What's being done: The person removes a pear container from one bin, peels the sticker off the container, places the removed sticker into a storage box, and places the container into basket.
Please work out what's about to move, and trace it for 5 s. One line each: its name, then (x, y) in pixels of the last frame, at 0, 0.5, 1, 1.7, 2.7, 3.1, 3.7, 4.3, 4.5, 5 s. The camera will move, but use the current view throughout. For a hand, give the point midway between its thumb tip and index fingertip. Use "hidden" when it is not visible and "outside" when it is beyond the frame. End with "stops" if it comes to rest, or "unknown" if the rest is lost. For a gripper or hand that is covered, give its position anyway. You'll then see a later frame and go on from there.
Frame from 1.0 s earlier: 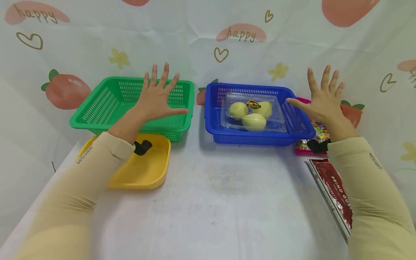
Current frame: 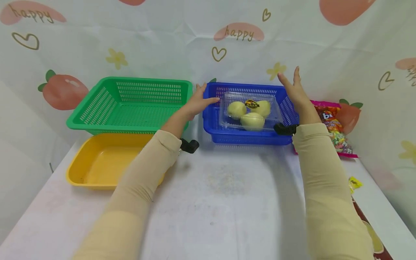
clear plastic container of pears: (252, 112) (252, 112) (251, 112) (246, 112) (245, 110) (249, 106) (254, 99) (254, 93) (255, 92) (257, 103)
black and gold sticker: (252, 104) (252, 104) (252, 104) (248, 105) (247, 101) (250, 97) (255, 88) (257, 81) (258, 80) (261, 88)
left hand: (209, 89) (207, 99) (206, 104) (206, 104) unknown
right hand: (289, 68) (277, 88) (271, 102) (269, 106) (263, 104) (268, 100) (276, 93) (280, 87) (282, 88) (286, 95)

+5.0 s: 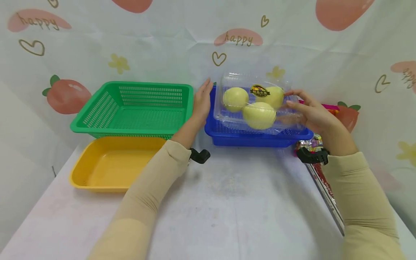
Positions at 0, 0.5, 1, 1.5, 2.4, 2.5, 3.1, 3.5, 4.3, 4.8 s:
clear plastic container of pears: (256, 105) (254, 114) (250, 128) (240, 147) (233, 173) (232, 174) (228, 181) (226, 182) stops
black and gold sticker: (260, 91) (257, 100) (252, 115) (242, 134) (235, 160) (233, 162) (228, 169) (226, 171) stops
left hand: (209, 80) (219, 87) (209, 101) (199, 122) (194, 153) (194, 154) unknown
right hand: (285, 98) (284, 104) (285, 117) (275, 144) (265, 168) (265, 170) (256, 176) (253, 177) (250, 178) (256, 165)

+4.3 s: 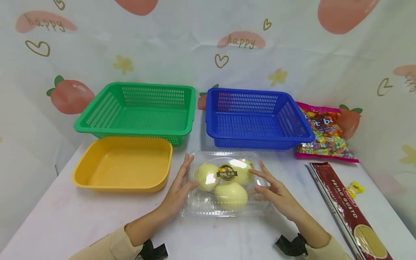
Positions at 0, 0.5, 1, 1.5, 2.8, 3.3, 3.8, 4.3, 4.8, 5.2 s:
right hand: (253, 179) (258, 167) (239, 160) (217, 167) (218, 170) stops

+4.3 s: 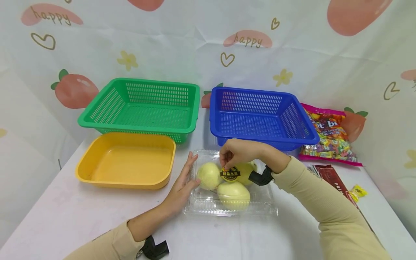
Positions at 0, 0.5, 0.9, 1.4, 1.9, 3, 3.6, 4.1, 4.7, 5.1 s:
right hand: (223, 170) (224, 171) (224, 171) (225, 169) (226, 169) (227, 169) (228, 168) (229, 167) (230, 166) (231, 165)

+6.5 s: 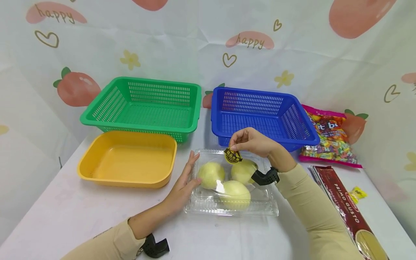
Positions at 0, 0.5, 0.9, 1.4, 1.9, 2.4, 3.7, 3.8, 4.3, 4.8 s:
black and gold sticker: (233, 156) (234, 155) (231, 150) (221, 145) (210, 140) (194, 135) (153, 137) (150, 139) (140, 141) (137, 145)
right hand: (230, 150) (231, 149) (228, 144) (219, 139) (207, 134) (191, 130) (151, 132) (149, 132) (141, 134) (139, 139)

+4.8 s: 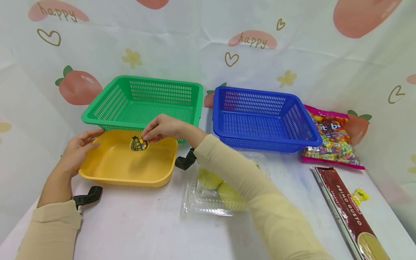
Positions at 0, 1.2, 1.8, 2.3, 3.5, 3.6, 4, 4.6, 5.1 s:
black and gold sticker: (138, 144) (133, 153) (135, 169) stops
left hand: (98, 135) (97, 137) (98, 137) (97, 137) (95, 133) (90, 130) (87, 122) (115, 120) (137, 118)
right hand: (140, 138) (132, 149) (132, 148) (131, 146) (163, 130) (167, 129) (185, 129) (207, 130) (228, 138)

